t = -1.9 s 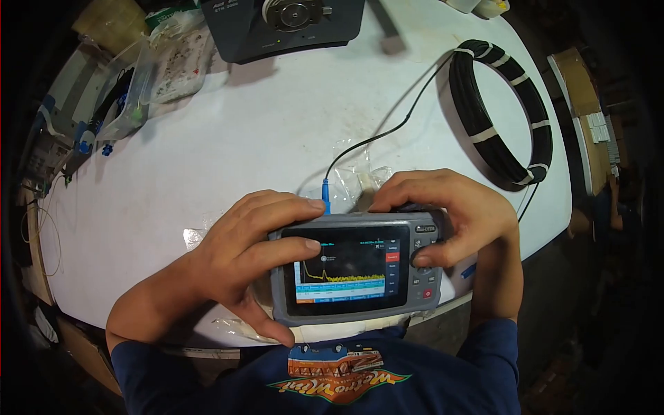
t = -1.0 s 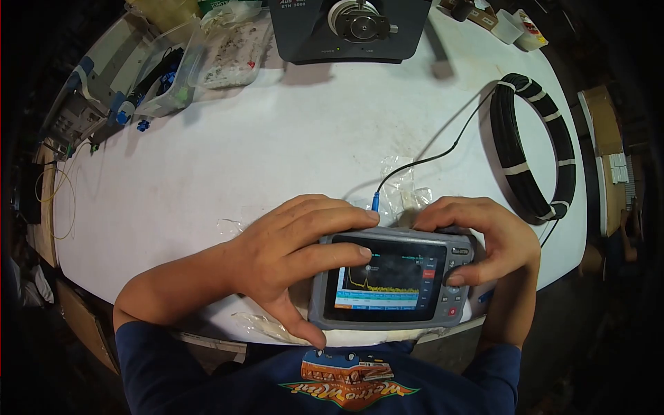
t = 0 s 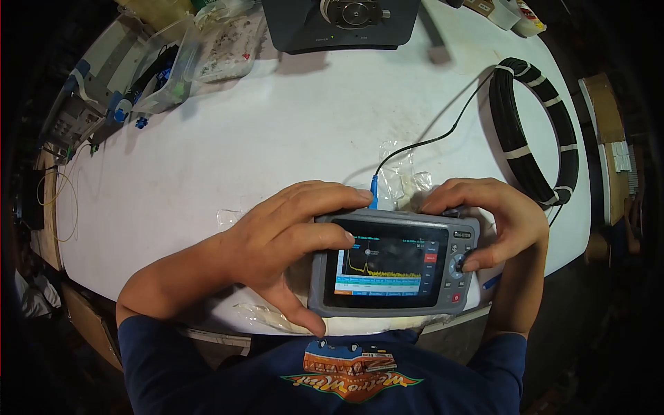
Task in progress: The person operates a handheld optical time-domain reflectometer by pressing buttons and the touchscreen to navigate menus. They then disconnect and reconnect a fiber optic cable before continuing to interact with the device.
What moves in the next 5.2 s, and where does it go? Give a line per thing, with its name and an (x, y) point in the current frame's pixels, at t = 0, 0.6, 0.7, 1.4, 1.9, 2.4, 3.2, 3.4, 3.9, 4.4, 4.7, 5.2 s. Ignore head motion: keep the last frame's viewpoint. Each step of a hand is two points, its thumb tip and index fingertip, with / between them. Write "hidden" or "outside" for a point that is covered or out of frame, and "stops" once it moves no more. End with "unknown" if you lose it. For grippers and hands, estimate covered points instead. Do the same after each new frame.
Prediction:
left hand: (322, 333)/(358, 232) (322, 335)/(362, 231) (324, 334)/(364, 227) (319, 337)/(364, 232) (319, 340)/(364, 233) (317, 338)/(359, 239) (317, 338)/(360, 240) (318, 339)/(361, 235) (318, 339)/(362, 234) (319, 337)/(358, 241) (327, 335)/(369, 251) (329, 332)/(371, 246)

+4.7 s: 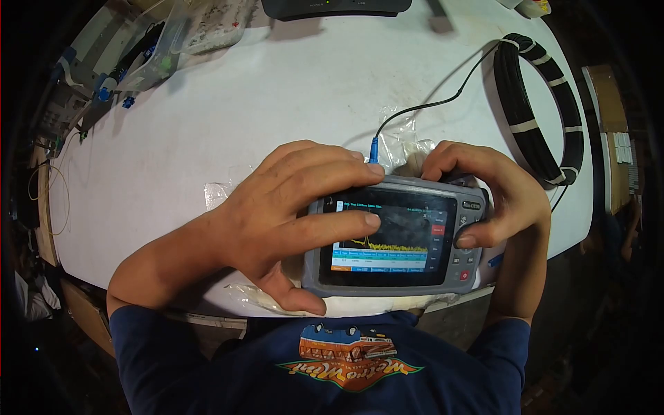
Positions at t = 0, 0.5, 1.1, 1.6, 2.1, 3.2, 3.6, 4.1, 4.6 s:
left hand: (325, 318)/(371, 221) (327, 314)/(374, 215) (327, 313)/(372, 215) (328, 317)/(374, 209) (326, 318)/(372, 209) (327, 317)/(372, 209) (332, 316)/(369, 246) (331, 319)/(360, 260) (327, 320)/(359, 261)
right hand: (462, 247)/(432, 186) (462, 246)/(434, 184) (460, 244)/(433, 184) (450, 231)/(434, 184) (461, 245)/(434, 185) (468, 253)/(431, 187) (466, 252)/(430, 186) (463, 248)/(429, 186) (463, 248)/(429, 186)

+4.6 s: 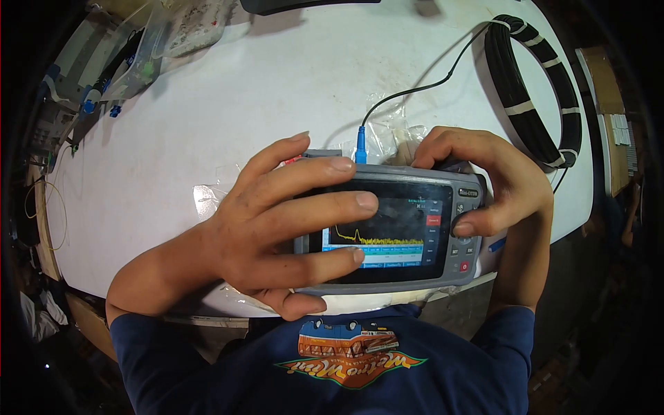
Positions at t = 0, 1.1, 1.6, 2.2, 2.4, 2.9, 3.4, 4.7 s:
left hand: (319, 320)/(350, 258) (322, 315)/(350, 259) (329, 326)/(359, 263) (327, 309)/(361, 216) (325, 309)/(358, 221) (326, 308)/(366, 263) (301, 295)/(326, 185) (336, 306)/(368, 221)
right hand: (460, 238)/(421, 174) (463, 243)/(423, 174) (461, 233)/(422, 173) (463, 242)/(422, 173) (463, 241)/(422, 173) (462, 239)/(423, 174) (463, 168)/(430, 158) (466, 234)/(423, 174)

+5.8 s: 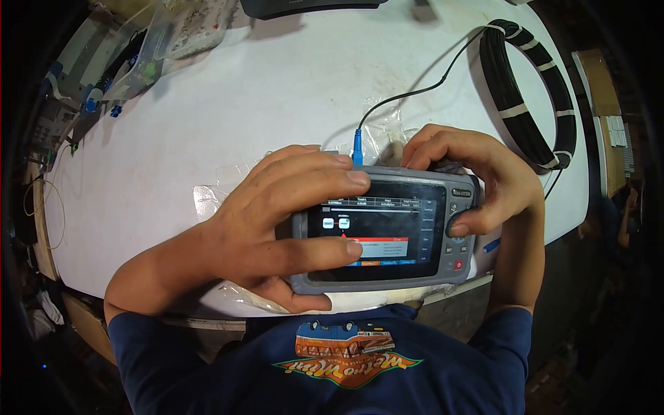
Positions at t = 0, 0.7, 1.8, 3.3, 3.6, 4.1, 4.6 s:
left hand: (332, 306)/(363, 250) (337, 299)/(366, 227) (326, 308)/(353, 273) (333, 304)/(361, 215) stops

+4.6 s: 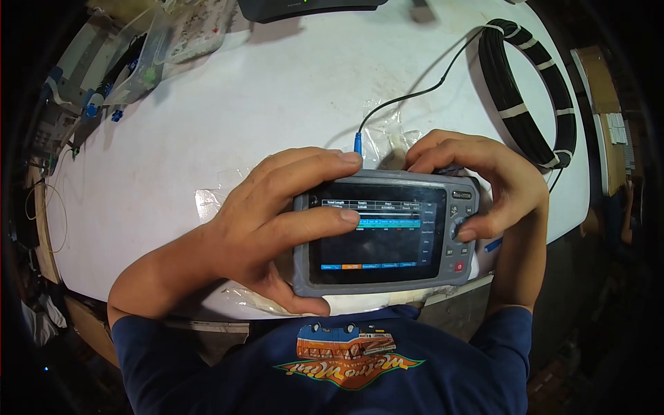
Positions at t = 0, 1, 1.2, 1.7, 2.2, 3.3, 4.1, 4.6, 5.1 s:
grey handheld optical time-domain reflectometer: (384, 233) (383, 234) (384, 233) (384, 232) (385, 232) (404, 196) (388, 117) (388, 105) (388, 107)
right hand: (463, 242)/(418, 180) (461, 232)/(415, 179) (462, 229)/(417, 178) (460, 231)/(417, 179) (455, 234)/(416, 177) (537, 107)/(466, 121) (468, 71)/(428, 58) (467, 74)/(423, 55) (464, 79)/(443, 62)

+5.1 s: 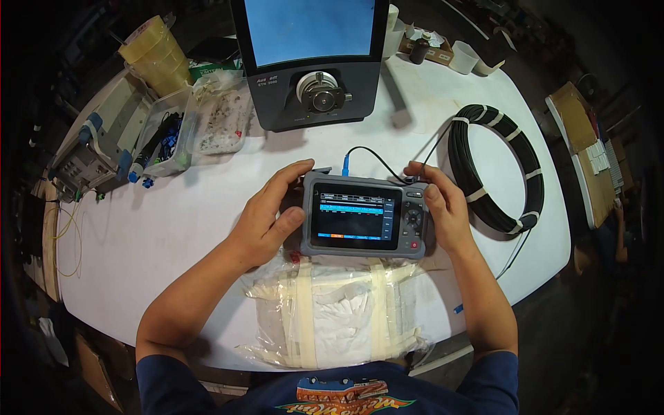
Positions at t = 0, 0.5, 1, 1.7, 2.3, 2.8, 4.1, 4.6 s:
left hand: (305, 212)/(306, 163) (305, 225)/(302, 164) (304, 223)/(298, 164) (312, 245)/(301, 167) (304, 221)/(293, 168) (306, 242)/(302, 200) (305, 230)/(297, 187) (331, 256)/(333, 183)
right hand: (422, 188)/(412, 168) (418, 204)/(410, 173) (438, 175)/(413, 169) (453, 169)/(443, 164) (448, 178)/(443, 183) (443, 186)/(447, 196) (433, 187)/(428, 168) (394, 212)/(408, 170)

